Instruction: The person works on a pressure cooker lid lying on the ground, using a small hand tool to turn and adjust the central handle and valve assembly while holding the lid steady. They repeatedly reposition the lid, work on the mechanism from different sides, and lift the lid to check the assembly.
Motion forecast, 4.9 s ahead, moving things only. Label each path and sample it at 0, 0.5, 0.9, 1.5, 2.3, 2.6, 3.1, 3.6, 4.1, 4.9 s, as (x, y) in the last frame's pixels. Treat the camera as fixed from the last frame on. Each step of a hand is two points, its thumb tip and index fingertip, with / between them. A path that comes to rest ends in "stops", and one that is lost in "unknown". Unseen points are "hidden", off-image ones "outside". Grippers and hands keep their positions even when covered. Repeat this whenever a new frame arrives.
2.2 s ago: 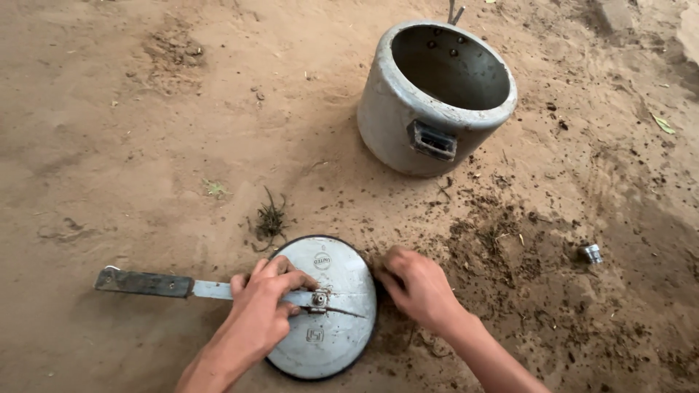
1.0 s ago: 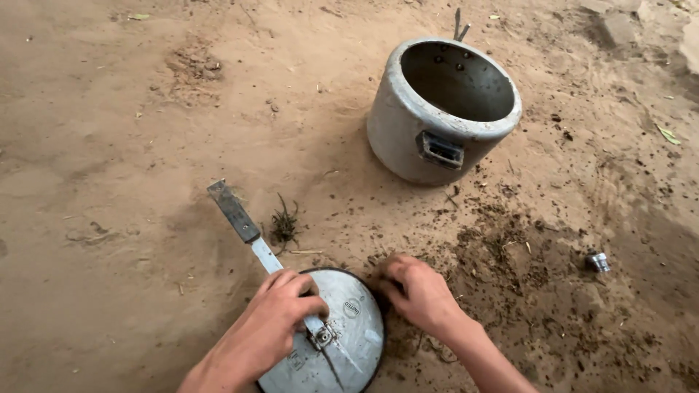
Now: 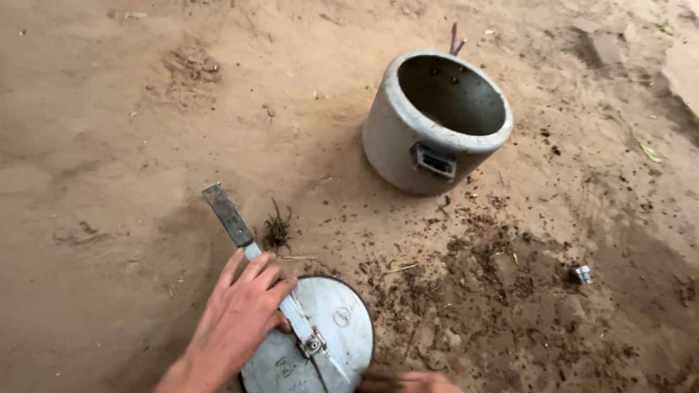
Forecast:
pressure cooker lid with black handle: (309, 343) (305, 287) (322, 289) (333, 293) (345, 294) (354, 294) (358, 296) (368, 290) (375, 296) (368, 286)
left hand: (285, 323)/(297, 278) (246, 299)/(267, 239) (274, 312)/(270, 254) (304, 318)/(314, 281) (297, 321)/(286, 303) (312, 311)/(307, 303) (319, 309)/(313, 306) (324, 309)/(318, 300) (332, 318)/(329, 305) (326, 305)/(321, 292)
right hand: (386, 375)/(389, 348) (439, 259)/(444, 249) (348, 295)/(341, 256) (414, 278)/(400, 260) (412, 226)/(406, 223) (358, 242)/(354, 231) (366, 234)/(361, 222) (384, 220)/(381, 209) (416, 234)/(410, 234) (410, 228)/(397, 219)

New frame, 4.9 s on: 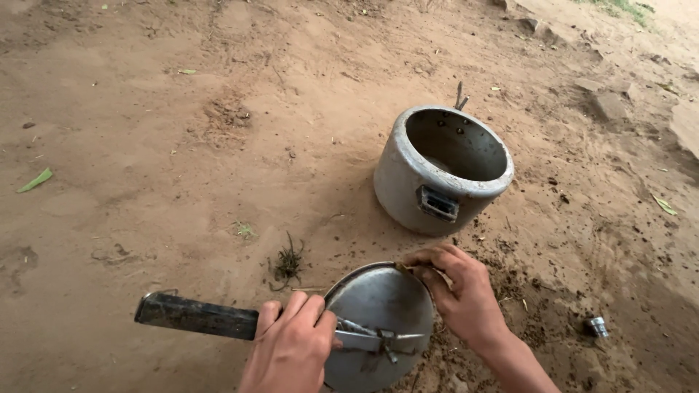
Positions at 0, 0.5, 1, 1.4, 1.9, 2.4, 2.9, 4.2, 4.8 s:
pressure cooker lid with black handle: (377, 327) (367, 336) (364, 339) (364, 339) (364, 339) (373, 322) (381, 303) (381, 304) (372, 304)
small green wad of grass: (402, 266) (370, 265) (370, 265) (370, 265) (370, 265) hidden hidden hidden hidden
short thin twig: hidden (373, 294) (354, 298) (342, 293) (384, 265) (400, 261) (431, 259) hidden hidden
left hand: (335, 345)/(331, 330) (320, 336)/(315, 324) (345, 304)/(336, 299) (332, 292)/(329, 294) (280, 320)/(279, 267) (275, 324)/(290, 313) (303, 311)/(307, 311) (313, 307)/(315, 308) (292, 317)/(307, 310)
right hand: (420, 270)/(407, 261) (383, 294)/(380, 288) (365, 307)/(361, 296) (352, 300)/(345, 298) (393, 269)/(387, 266) (411, 270)/(407, 262) (441, 265)/(441, 259) (420, 264)/(418, 254) (404, 259)/(400, 251)

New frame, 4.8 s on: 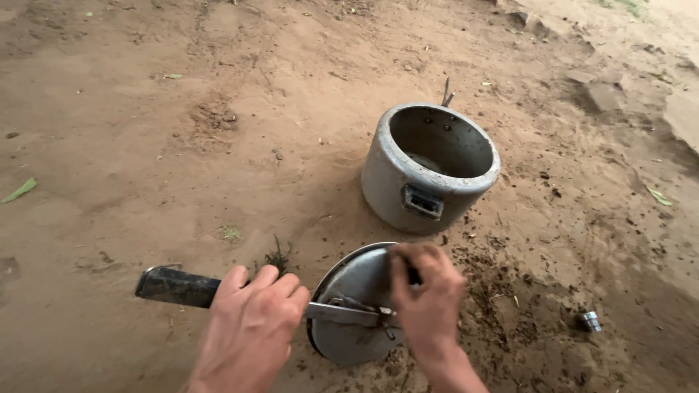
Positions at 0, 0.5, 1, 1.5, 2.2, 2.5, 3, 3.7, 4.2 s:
pressure cooker lid with black handle: (360, 305) (374, 302) (387, 268) (342, 273) (311, 284) (299, 270) (289, 272) (300, 272) (293, 275)
left hand: (281, 320)/(295, 312) (291, 323)/(295, 311) (318, 311)/(300, 328) (307, 298)/(339, 244) (320, 226)/(317, 225) (291, 226)/(286, 223) (282, 239)/(268, 212) (283, 249)/(240, 187) (277, 246)/(240, 194)
right hand: (394, 259)/(390, 250) (454, 265)/(450, 261) (443, 275)/(438, 269) (392, 240)/(381, 242) (384, 228)/(379, 233) (367, 245)/(366, 238) (338, 236)/(340, 228) (341, 230)/(348, 219) (354, 233)/(356, 220)

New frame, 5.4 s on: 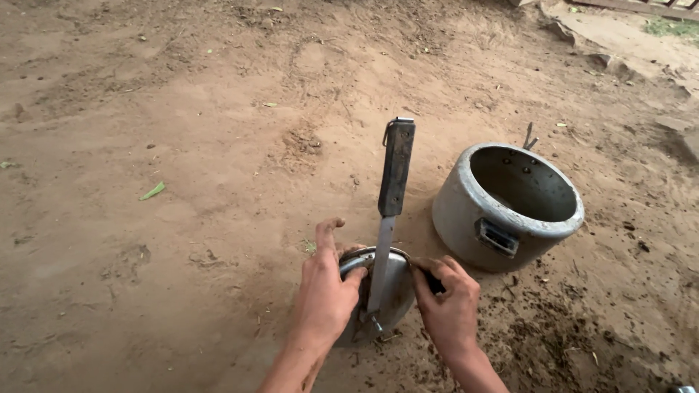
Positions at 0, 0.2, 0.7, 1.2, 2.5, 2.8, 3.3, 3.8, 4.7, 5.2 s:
pressure cooker lid with black handle: (374, 296) (377, 296) (369, 297) (375, 302) (288, 370) (259, 373) (381, 367) (385, 361) (378, 362) (379, 366)
dark tangled clump of grass: hidden hidden hidden hidden (319, 288) (324, 280) (454, 320) (464, 353) (438, 345) (400, 320)
left hand: (360, 265)/(339, 220) (363, 267)/(345, 220) (357, 267)/(351, 244) (355, 288)/(370, 254) (237, 316)/(234, 329) (198, 335)/(192, 350) (340, 324)/(334, 347) (357, 330)/(328, 299) (421, 340)/(421, 329) (371, 320)/(358, 299)
right hand: (416, 270)/(414, 257) (405, 264)/(404, 255) (424, 295)/(434, 274) (415, 263)/(402, 261) (442, 329)/(432, 302) (343, 305)/(330, 293) (454, 318)/(451, 302) (470, 345)/(458, 333) (448, 350)/(441, 335) (412, 319)/(398, 312)

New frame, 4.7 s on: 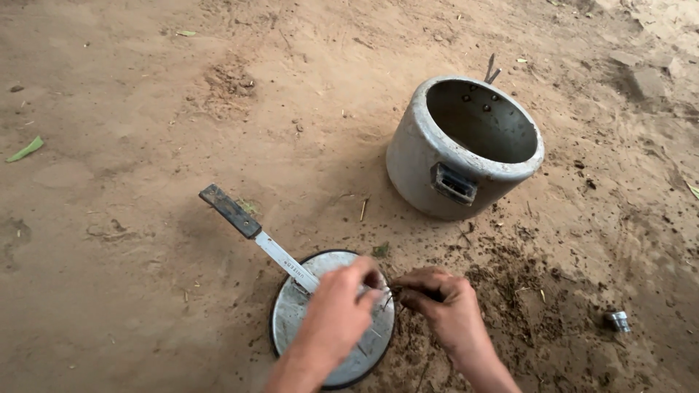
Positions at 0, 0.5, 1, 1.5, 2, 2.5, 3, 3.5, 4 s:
pressure cooker lid with black handle: (331, 318) (333, 321) (331, 323) (330, 324) (258, 267) (270, 278) stops
dark tangled clump of grass: (394, 291) (356, 271) (369, 304) (379, 313) (400, 264) (295, 293) (274, 322) (294, 286) (297, 320)
left hand: (375, 291)/(374, 280) (323, 276)/(309, 255) (324, 282)/(310, 256) (311, 308)/(296, 265) (212, 294)/(203, 293) (224, 312)/(219, 315) stops
right hand: (403, 297)/(395, 284) (366, 270)/(352, 264) (389, 305)/(366, 300) (404, 320)/(375, 315) (411, 272)/(392, 264) (306, 302)/(291, 293) (286, 321)/(274, 310) (292, 303)/(286, 287) (305, 332)/(291, 313)

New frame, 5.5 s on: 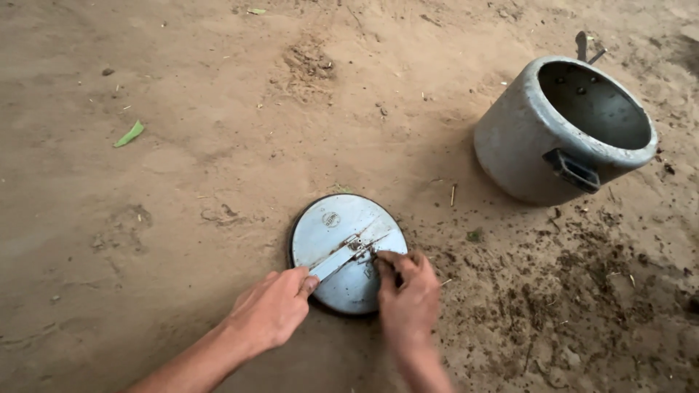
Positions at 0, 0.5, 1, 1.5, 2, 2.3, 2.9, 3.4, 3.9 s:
dark tangled clump of grass: (372, 257) (384, 267) (389, 220) (393, 224) (366, 226) (385, 219) (381, 231) (412, 265) (416, 270)
right hand: (385, 267)/(381, 256) (400, 272)/(390, 262) (401, 224)/(390, 211) (403, 229)/(398, 216) (388, 226)/(364, 218) (410, 223)/(387, 212) (390, 228)/(381, 225) (399, 262)/(404, 261) (418, 272)/(415, 258)

